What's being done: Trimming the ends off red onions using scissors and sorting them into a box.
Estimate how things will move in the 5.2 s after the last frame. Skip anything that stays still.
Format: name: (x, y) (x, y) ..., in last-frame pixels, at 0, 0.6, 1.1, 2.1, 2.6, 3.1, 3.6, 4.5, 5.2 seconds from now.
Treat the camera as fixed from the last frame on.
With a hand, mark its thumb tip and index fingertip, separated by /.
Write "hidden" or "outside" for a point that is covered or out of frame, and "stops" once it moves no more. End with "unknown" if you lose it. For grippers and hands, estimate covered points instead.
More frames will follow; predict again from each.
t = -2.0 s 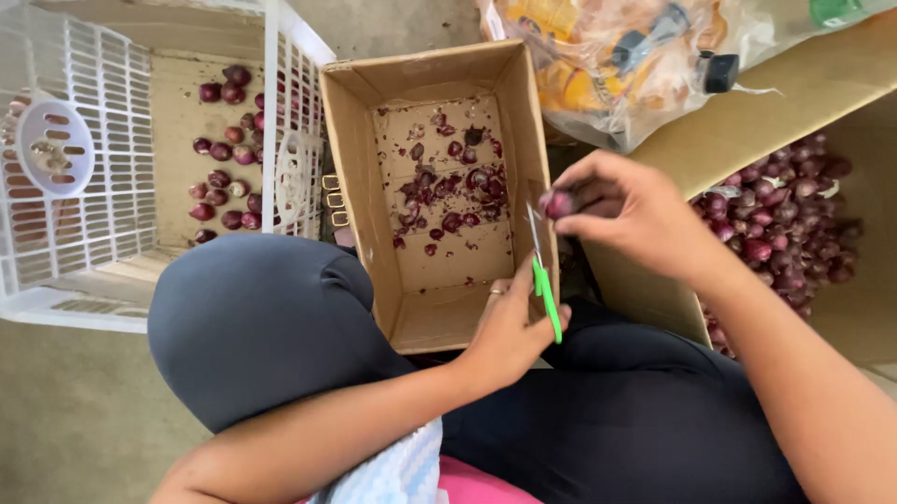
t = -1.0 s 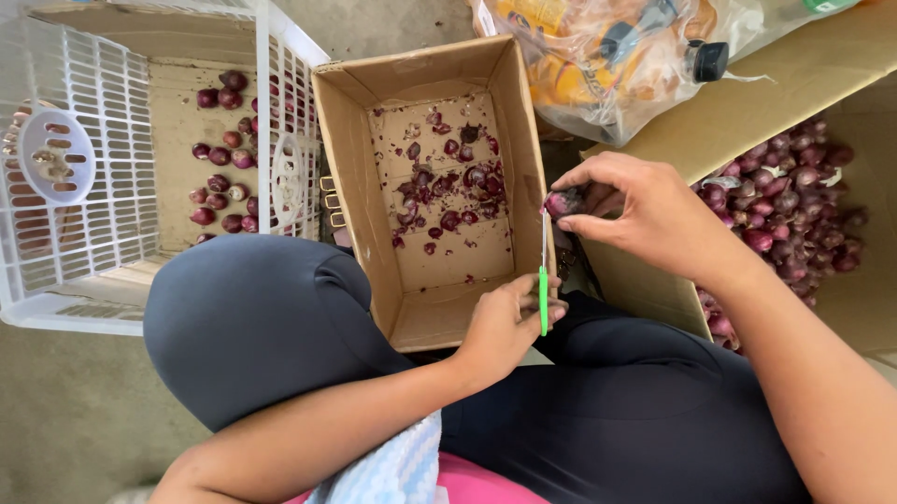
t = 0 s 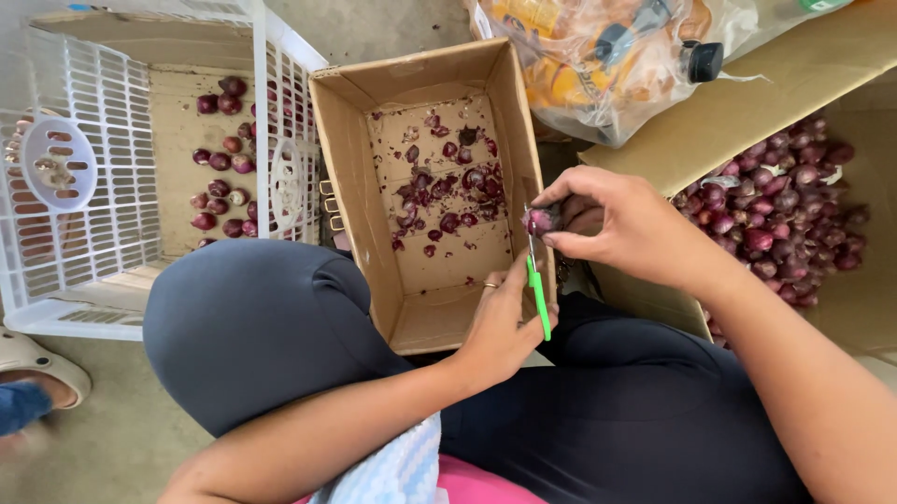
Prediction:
dark red onion: (542, 220) (540, 223) (539, 226) (546, 218) (550, 209) (550, 202) (550, 198) (558, 205) (546, 193)
left hand: (553, 313)/(532, 244) (551, 314)/(514, 235) (549, 309)/(523, 239) (558, 307)/(552, 266) (569, 308)/(570, 281) (569, 307)/(569, 287) (559, 295)/(560, 276) (549, 312)/(539, 248) (556, 308)/(559, 262)
right hand: (549, 241)/(540, 210) (544, 244)/(538, 218) (543, 247)/(540, 219) (557, 241)/(545, 208) (575, 225)/(546, 197) (562, 202)/(537, 192) (562, 201)/(538, 185) (563, 227)/(549, 190) (564, 203)/(536, 172)

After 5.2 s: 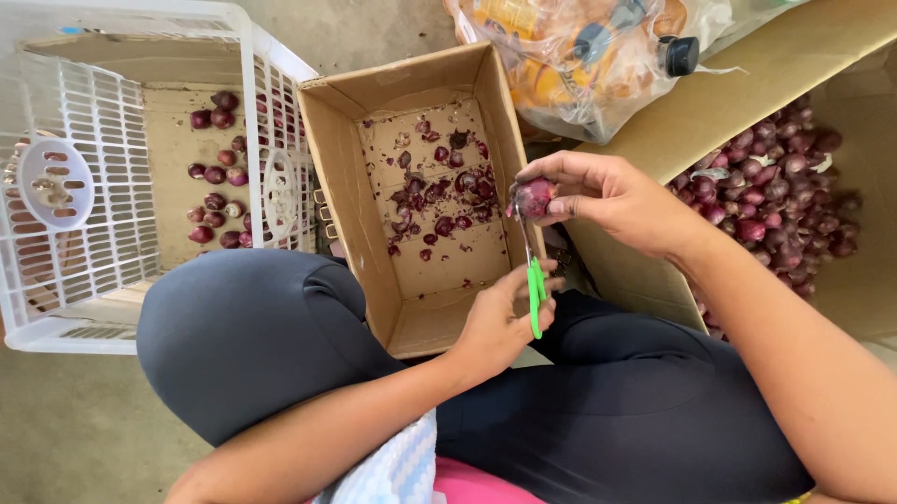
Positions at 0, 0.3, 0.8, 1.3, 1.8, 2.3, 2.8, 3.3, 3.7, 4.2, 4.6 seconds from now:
green-handled scissors: (533, 270) (529, 260) (520, 249) (523, 248) (526, 244) (524, 252) (513, 238) stops
dark red onion: (534, 197) (537, 190) (538, 203) (534, 192) (542, 184) (542, 178) (533, 182) (538, 174) (533, 174) (525, 180) (518, 196)
left hand: (552, 311)/(553, 265) (536, 296)/(502, 220) (533, 286)/(494, 207) (541, 282)/(543, 249) (542, 284)/(544, 256) (536, 296)/(494, 212) (525, 271)/(497, 199) (522, 272)/(522, 237) (530, 273)/(526, 256) (527, 278)/(496, 209) (524, 281)/(486, 209)
right hand: (552, 207)/(523, 178) (552, 211)/(541, 171) (548, 212)/(531, 186) (557, 205)/(534, 180) (547, 205)/(530, 164) (556, 187)/(533, 152) (551, 184)/(528, 162) (548, 180)/(535, 157) (540, 187)/(531, 158) (532, 195)/(517, 160) (532, 215)/(507, 181)

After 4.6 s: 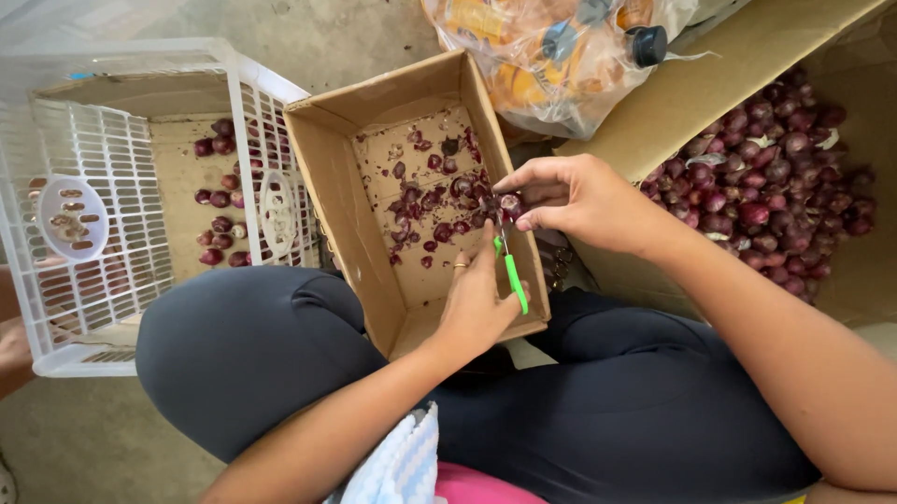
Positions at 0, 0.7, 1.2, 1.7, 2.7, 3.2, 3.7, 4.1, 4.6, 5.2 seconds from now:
green-handled scissors: (506, 255) (493, 240) (497, 240) (497, 233) (480, 204) (478, 202) (478, 220) (478, 219) (482, 224) (486, 232)
dark red onion: (510, 207) (518, 211) (514, 190) (514, 177) (537, 186) (535, 179) (521, 170) (486, 172) hidden hidden
left hand: (524, 291)/(482, 222) (493, 253)/(469, 194) (509, 263)/(502, 241) (507, 259)/(471, 187) (449, 240)/(460, 154) (446, 229)/(469, 156) (464, 243)/(481, 218) (514, 243)/(506, 231) (496, 246)/(492, 231) (521, 257)/(504, 227)
right hand: (525, 225)/(498, 194) (537, 221)/(514, 196) (521, 209)/(519, 175) (532, 180)/(510, 157) (551, 162)/(515, 174) (540, 154)/(530, 184) (519, 155)/(508, 162) (484, 187)/(481, 162) (304, 137)/(290, 113) (692, 197)/(703, 177)

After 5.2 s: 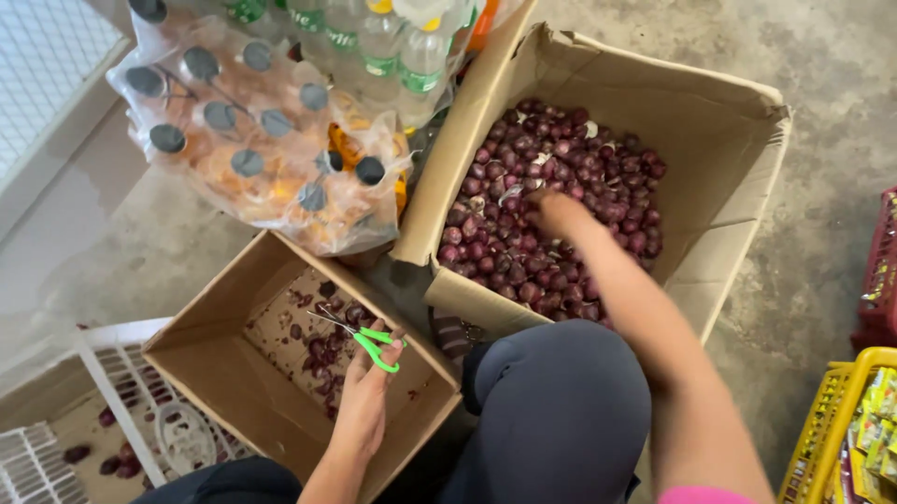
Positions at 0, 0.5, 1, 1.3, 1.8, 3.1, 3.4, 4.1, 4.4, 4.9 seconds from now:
green-handled scissors: (360, 337) (365, 338) (376, 313) (347, 292) (397, 329) (416, 355) (422, 387) (401, 374) (418, 363) (423, 371)
pair of red onions: hidden hidden hidden hidden hidden (450, 329) (418, 305) (402, 282) (417, 307) (405, 328)
large cardboard box of onions: (596, 196) (596, 196) (596, 196) (596, 196) (588, 237) (562, 197) stops
left hand: (394, 345)/(381, 324) (394, 341)/(388, 320) (416, 329)/(397, 295) (383, 295)/(374, 276) (418, 355)/(400, 328) (458, 392)/(436, 332) (474, 426)/(433, 337) (433, 384)/(398, 338) (446, 393)/(407, 338) (459, 392)/(449, 370)
right hand: (530, 220)/(530, 202) (530, 227)/(525, 197) (478, 237)/(484, 218) (528, 261)/(535, 252) (620, 273)/(633, 274) (435, 358)/(420, 322) (416, 318)/(397, 292) (401, 293)/(391, 282) (414, 311)/(405, 302) (398, 346)/(389, 319)

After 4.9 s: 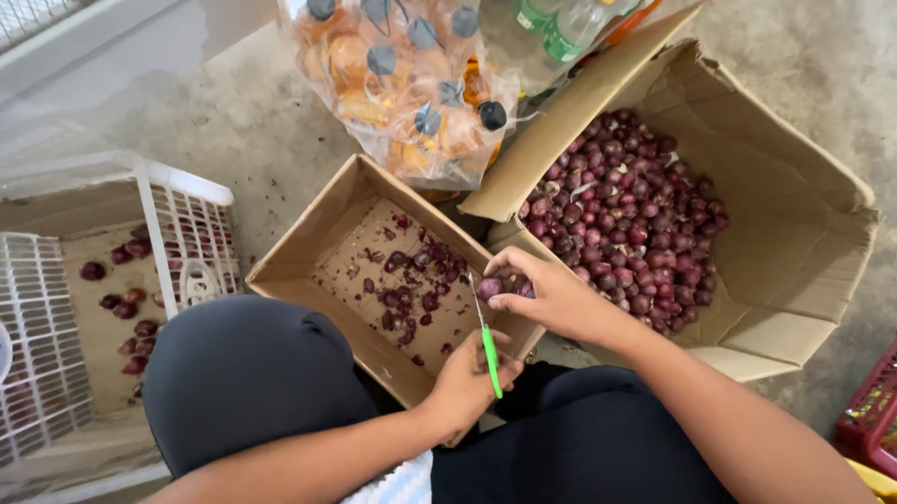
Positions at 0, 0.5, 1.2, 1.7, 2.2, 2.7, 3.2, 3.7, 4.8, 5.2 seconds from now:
green-handled scissors: (485, 336) (465, 332) (493, 342) (506, 323) (496, 309) (513, 327) (519, 329) (519, 321) (508, 297) (504, 293)
pair of red onions: (502, 288) (500, 298) (504, 280) (537, 277) (531, 284) (550, 249) (566, 243) (555, 250) stops
left hand: (519, 366)/(508, 343) (503, 349)/(499, 350) (524, 379)/(513, 341) (512, 364)/(484, 275) (488, 341)/(492, 284) (527, 370)/(508, 299) (532, 373)/(515, 299) (527, 363)/(515, 290) (496, 338)/(490, 266) (487, 332)/(483, 258)
right hand: (491, 303)/(487, 275) (493, 321)/(491, 294) (503, 286)/(489, 271) (538, 256)/(515, 262) (528, 274)/(513, 271) (569, 260)/(550, 214) (582, 219)/(551, 202) (576, 227)/(555, 220) (568, 226)/(542, 223) (572, 227)/(546, 234)

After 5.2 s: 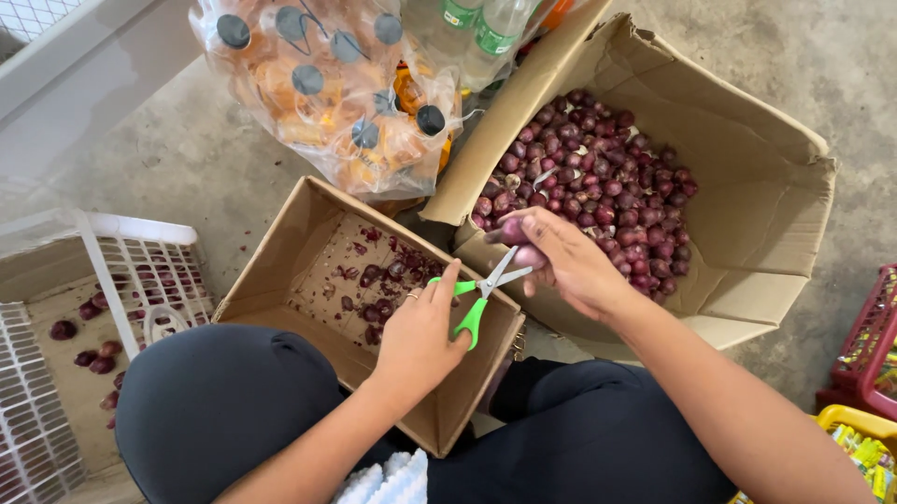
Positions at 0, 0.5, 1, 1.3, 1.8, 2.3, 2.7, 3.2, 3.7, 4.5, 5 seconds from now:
green-handled scissors: (478, 293) (487, 303) (482, 294) (478, 295) (479, 300) (477, 287) (476, 289) (451, 297) (459, 297) (455, 294) (450, 298)
pair of red onions: (521, 244) (526, 239) (533, 232) (524, 237) (514, 243) (506, 253) (501, 238) (497, 254) (499, 274) (488, 270) (485, 263)
left hand: (466, 334)/(452, 260) (460, 337)/(465, 280) (468, 336)/(450, 253) (463, 332)/(455, 269) (462, 334)/(453, 270) (453, 319)/(452, 251) (459, 327)/(463, 280) (441, 339)/(429, 266) (437, 330)/(446, 264) (435, 332)/(440, 266) (429, 327)/(445, 280)
right hand: (537, 217)/(513, 226) (536, 217)/(510, 218) (556, 208)/(531, 207) (548, 214)/(522, 211) (528, 222)/(503, 219) (513, 231)/(489, 235) (510, 209)/(481, 207) (501, 221)/(470, 224) (492, 242)/(470, 261) (484, 231)/(463, 250) (485, 245)/(455, 252)

